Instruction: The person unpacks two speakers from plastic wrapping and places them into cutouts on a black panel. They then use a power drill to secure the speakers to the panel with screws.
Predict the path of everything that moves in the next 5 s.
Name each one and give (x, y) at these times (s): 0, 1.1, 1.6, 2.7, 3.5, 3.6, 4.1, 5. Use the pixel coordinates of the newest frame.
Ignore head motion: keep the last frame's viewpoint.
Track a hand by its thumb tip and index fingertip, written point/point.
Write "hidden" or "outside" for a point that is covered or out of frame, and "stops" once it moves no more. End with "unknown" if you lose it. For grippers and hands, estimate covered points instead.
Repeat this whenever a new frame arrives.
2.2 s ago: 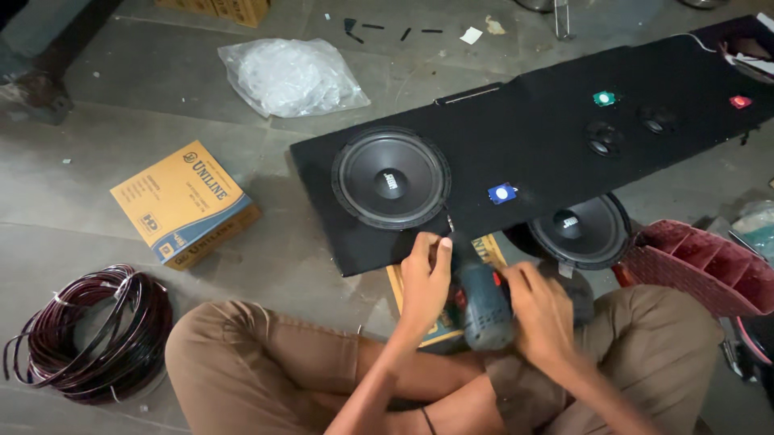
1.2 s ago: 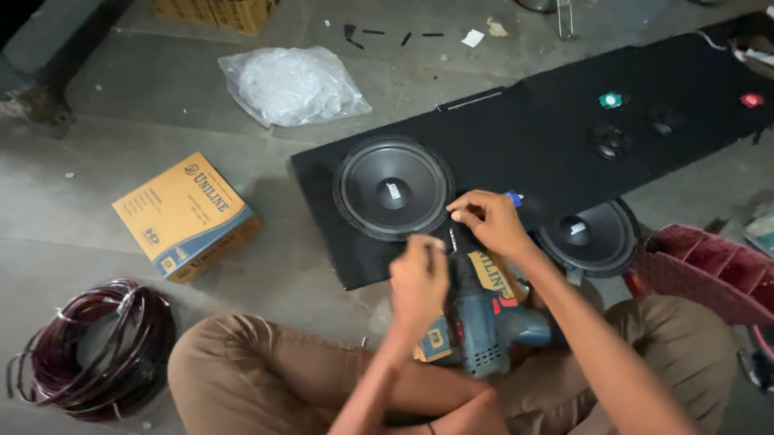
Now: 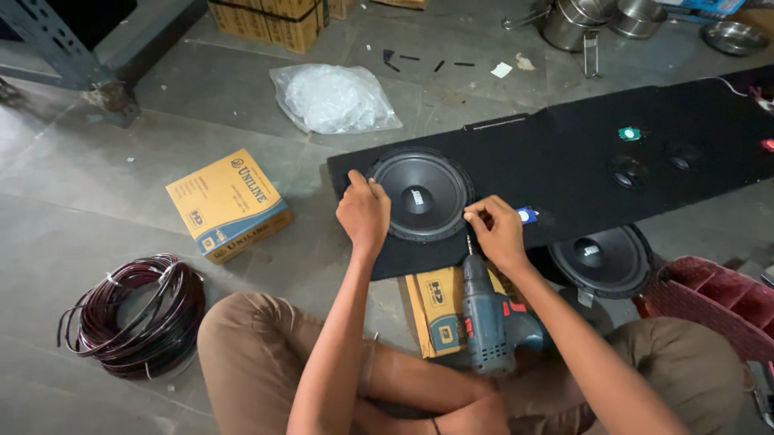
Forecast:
right hand: (467, 214)/(470, 212) (461, 217)/(462, 211) (465, 216)/(470, 212) (471, 216)/(474, 215) (472, 223)/(469, 217) (471, 220)/(470, 214) (470, 219)/(472, 216) (453, 193)/(457, 189)

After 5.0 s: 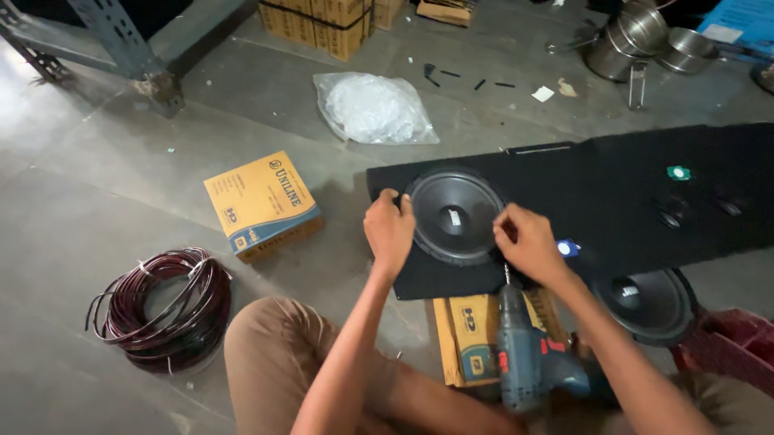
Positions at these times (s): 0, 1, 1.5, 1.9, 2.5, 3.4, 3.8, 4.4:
left hand: (404, 196)/(394, 194) (409, 199)/(401, 192) (409, 201)/(402, 191) (409, 202)/(401, 191) (408, 201)/(401, 190) (409, 201)/(402, 192) (421, 180)/(420, 172) (417, 175)/(416, 173)
right hand: (493, 226)/(497, 221) (426, 181)/(422, 174) (424, 179)/(419, 172) (422, 176)/(421, 175) (427, 178)/(420, 175) (423, 173)/(421, 174) (430, 176)/(426, 169) (477, 207)/(479, 187)

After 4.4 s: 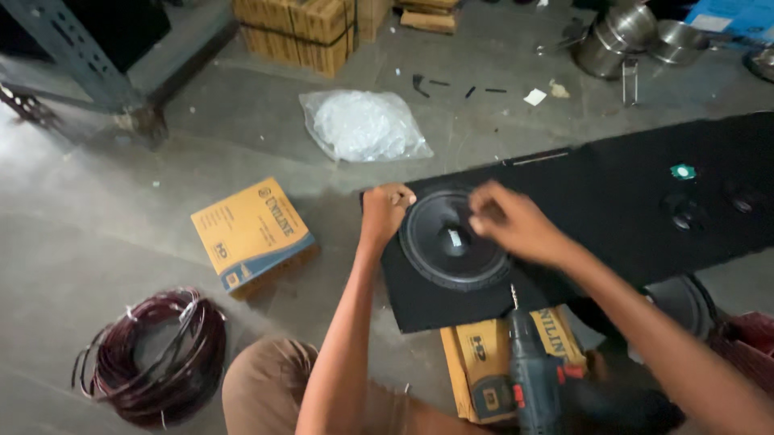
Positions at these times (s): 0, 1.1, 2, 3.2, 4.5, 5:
blue cordless power drill: (537, 379) (543, 352) (487, 183) (450, 140) (430, 139) (431, 142)
left hand: (412, 197)/(411, 195) (413, 202)/(412, 195) (408, 202)/(410, 195) (404, 243)/(410, 247) (407, 242)/(404, 240) (406, 240)/(406, 242)
right hand: (478, 230)/(478, 208) (553, 362)/(564, 304) (471, 199)/(468, 180) (466, 191)/(471, 194) (455, 185)/(472, 183) (456, 188)/(466, 188)

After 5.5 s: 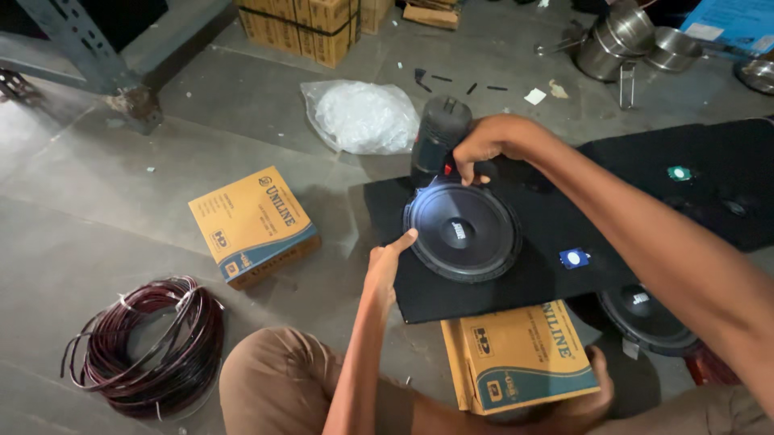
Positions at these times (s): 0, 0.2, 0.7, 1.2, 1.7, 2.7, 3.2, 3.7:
blue cordless power drill: (441, 139) (442, 135) (443, 138) (543, 159) (651, 297) (640, 289) stops
left hand: (414, 233)/(408, 238) (414, 234)/(411, 238) (415, 234)/(414, 239) (376, 242)/(366, 260) (455, 274)/(470, 256) (528, 247)/(517, 251) (520, 251)/(525, 250) (515, 257)/(520, 254)
right hand: (467, 182)/(475, 180) (466, 181)/(473, 182) (466, 183)/(470, 184) (532, 207)/(519, 191) (614, 320)/(606, 314) (610, 319)/(594, 311) stops

